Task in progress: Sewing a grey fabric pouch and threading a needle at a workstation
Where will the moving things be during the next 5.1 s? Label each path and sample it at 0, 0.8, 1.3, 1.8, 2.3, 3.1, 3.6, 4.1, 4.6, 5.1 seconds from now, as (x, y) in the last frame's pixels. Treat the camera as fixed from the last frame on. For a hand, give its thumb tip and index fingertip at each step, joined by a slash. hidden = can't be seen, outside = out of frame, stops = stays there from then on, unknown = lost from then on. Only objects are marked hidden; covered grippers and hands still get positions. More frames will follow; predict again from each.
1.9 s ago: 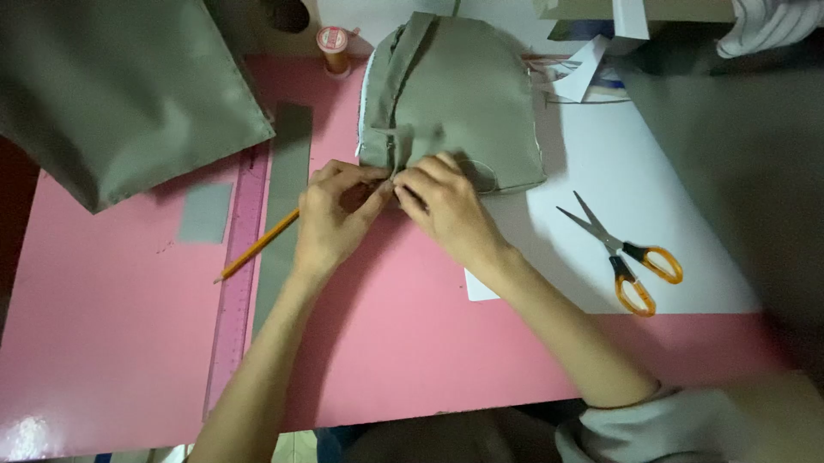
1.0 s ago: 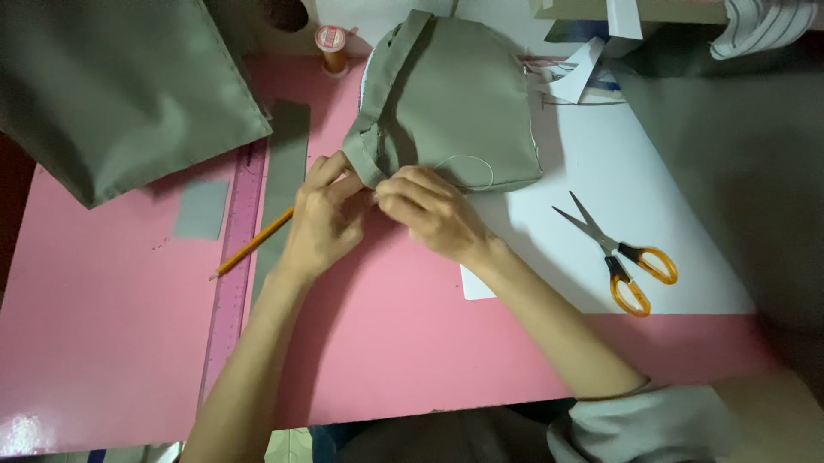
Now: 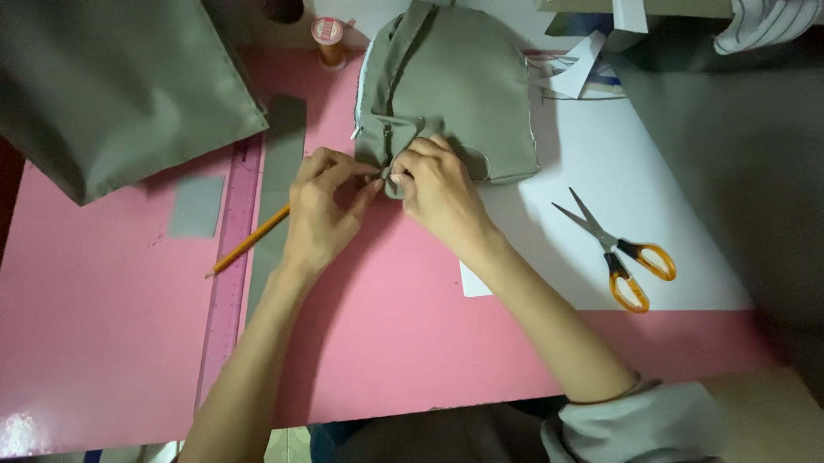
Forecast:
grey fabric pouch with strap: (448, 93) (440, 95) (442, 98) (445, 101) (447, 105) stops
sewing needle with white thread: (386, 176) (366, 184) (388, 186) (413, 188) (404, 230) (483, 400) (532, 305) (408, 213) (531, 296) (502, 304)
left hand: (376, 180)/(372, 169) (364, 174)/(348, 191) (357, 182)/(357, 189) (374, 188)/(367, 197) (386, 204)/(372, 215) (384, 195)/(384, 192) (382, 202)/(368, 199) (385, 192)/(380, 191) (380, 198)/(373, 199) (379, 200)/(372, 194)
right hand: (395, 177)/(397, 179) (383, 177)/(370, 193) (369, 181)/(369, 198) (426, 176)/(428, 177) (423, 238)/(422, 238) (507, 394)/(523, 408) (561, 341)/(554, 297) (415, 217)/(419, 211) (602, 289)/(609, 285) (530, 321)/(533, 327)

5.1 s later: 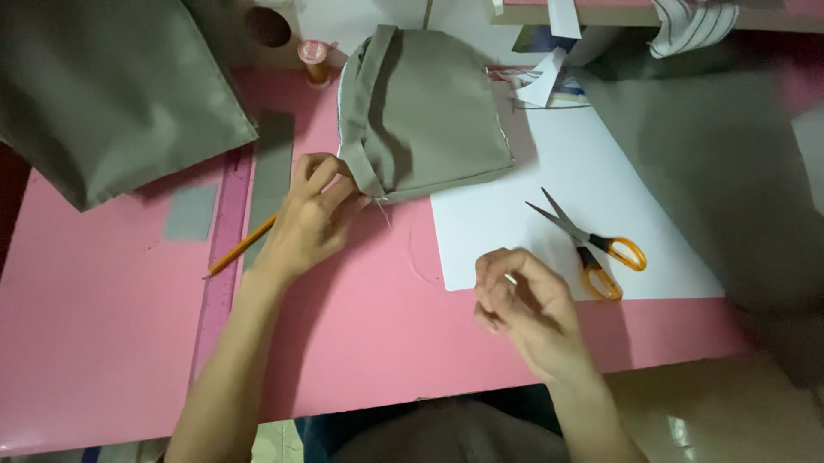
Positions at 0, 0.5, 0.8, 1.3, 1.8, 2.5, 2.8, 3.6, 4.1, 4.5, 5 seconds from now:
sewing needle with white thread: (474, 280) (433, 251) (412, 237) (385, 212) (383, 210) (381, 207) (380, 204) stops
right hand: (498, 294)/(502, 299) (637, 316)/(622, 323) (428, 243)/(422, 228) (394, 218)/(394, 215) (393, 216)/(393, 215) (388, 215)/(388, 212) (389, 207)/(387, 207) (391, 204)/(386, 205) (385, 205)/(382, 204) stops

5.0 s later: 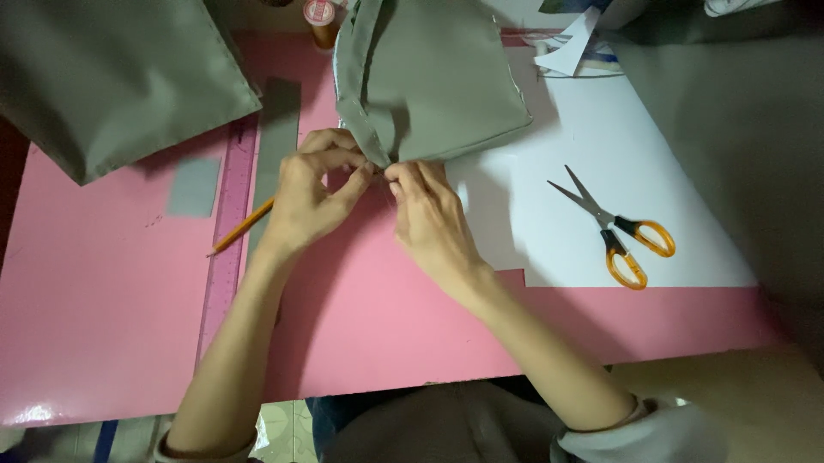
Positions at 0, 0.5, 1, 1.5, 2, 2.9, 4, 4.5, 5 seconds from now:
sewing needle with white thread: (385, 175) (384, 173) (385, 175) (384, 170) (384, 186) (382, 179) (376, 186) (389, 192) (396, 208)
left hand: (367, 170)/(371, 165) (378, 167)/(367, 166) (373, 164)/(363, 170) (373, 166)/(369, 174) (372, 178)/(371, 179) (368, 169)/(366, 175) (369, 175)/(366, 174) (366, 183)/(372, 171) (357, 179)/(381, 185)
right hand: (396, 180)/(387, 176) (391, 183)/(392, 184) (389, 184)/(391, 184) (390, 180)/(387, 178) (382, 214)/(383, 221) (377, 202)/(379, 213) (388, 187)/(386, 191) (407, 177)/(394, 165) (403, 163)/(395, 138)

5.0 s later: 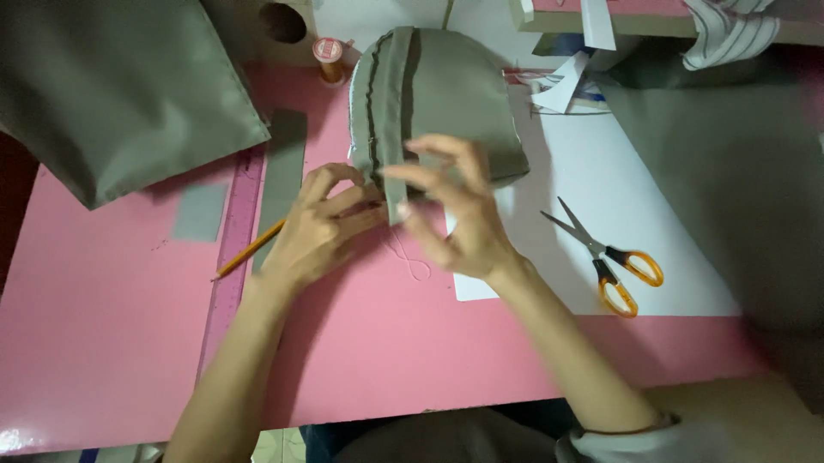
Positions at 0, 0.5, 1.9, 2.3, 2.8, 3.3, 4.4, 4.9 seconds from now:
grey fabric pouch with strap: (438, 113) (426, 113) (429, 106) (428, 117) (433, 115) (433, 115) (419, 119) (457, 143)
sewing needle with white thread: (399, 238) (387, 201) (390, 140) (384, 103) (410, 22) (431, 49) (370, 156) (449, 258)
left hand: (362, 209)/(385, 216) (368, 199)/(381, 209) (373, 205)/(381, 221) (359, 196)/(380, 205) (394, 226)/(384, 201) (383, 205)/(384, 208) (355, 188)/(343, 182) (393, 236)/(369, 181)
right hand: (409, 198)/(402, 175) (393, 193)/(396, 192) (396, 140)/(394, 143) (383, 104)/(387, 106) outside/(416, 21) outside/(432, 1) (393, 155)/(383, 159) (466, 255)/(456, 261)

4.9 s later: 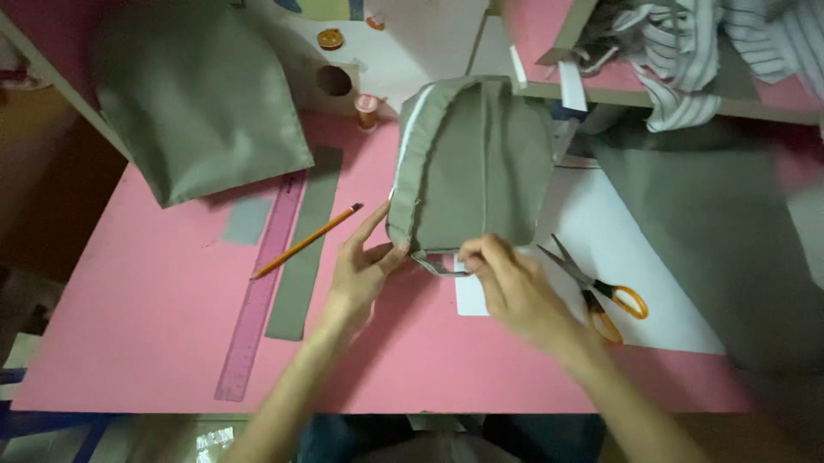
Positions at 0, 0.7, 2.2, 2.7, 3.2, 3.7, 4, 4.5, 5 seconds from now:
grey fabric pouch with strap: (469, 167) (464, 165) (389, 200) (383, 200) (392, 199) (386, 198) (359, 219) (415, 270) (417, 269)
sewing needle with white thread: (457, 257) (511, 285) (569, 367) (535, 423) (562, 438) (487, 341) (475, 324) (546, 317) (561, 348)
left hand: (411, 239)/(395, 194) (414, 268)/(385, 228) (421, 284)/(377, 269) (436, 287)/(389, 272) (433, 289)/(397, 272) (431, 311)/(403, 291) (419, 324)/(398, 310) (555, 417)/(544, 389) (508, 350)/(525, 332)
right hand: (471, 255)/(463, 261) (520, 289)/(516, 293) (593, 377)/(571, 369) (557, 453)/(538, 451) outside (505, 352)/(500, 350) (485, 336)/(481, 331) (560, 317)/(558, 314) (783, 402)/(785, 378)

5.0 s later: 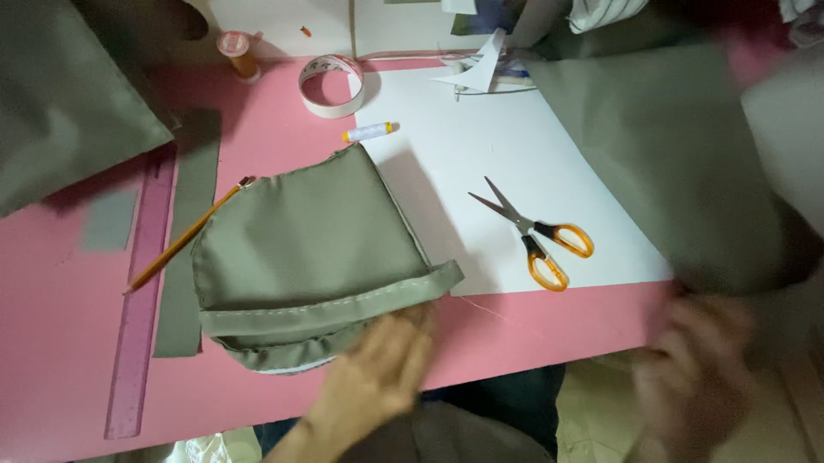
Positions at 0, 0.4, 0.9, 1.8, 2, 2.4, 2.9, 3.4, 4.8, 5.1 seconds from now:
grey fabric pouch with strap: (312, 260) (321, 240) (319, 242) (317, 280) (318, 281) (314, 282) (314, 282) (313, 281) (326, 297) (325, 296)
sewing needle with white thread: (496, 315) (477, 251) (468, 239) (449, 214) (444, 214) (450, 214) (451, 216) hidden (408, 188) (408, 187)
left hand: (417, 346)/(437, 319) (404, 286)/(431, 250) (409, 222)/(433, 224) (405, 201)/(403, 194) (408, 201)/(410, 191) (379, 189)/(401, 179) (370, 194)/(408, 185) (395, 197)/(404, 189) (360, 178)/(373, 174) (366, 177)/(375, 168)
right hand: (723, 349)/(726, 322) (705, 329)/(726, 331) (682, 336)/(680, 335) (652, 269)/(652, 277) (647, 287)/(647, 288) (662, 285)/(661, 290) (633, 265)/(630, 273) (627, 267)/(629, 269) (408, 204)/(411, 199) (407, 199)/(410, 198)

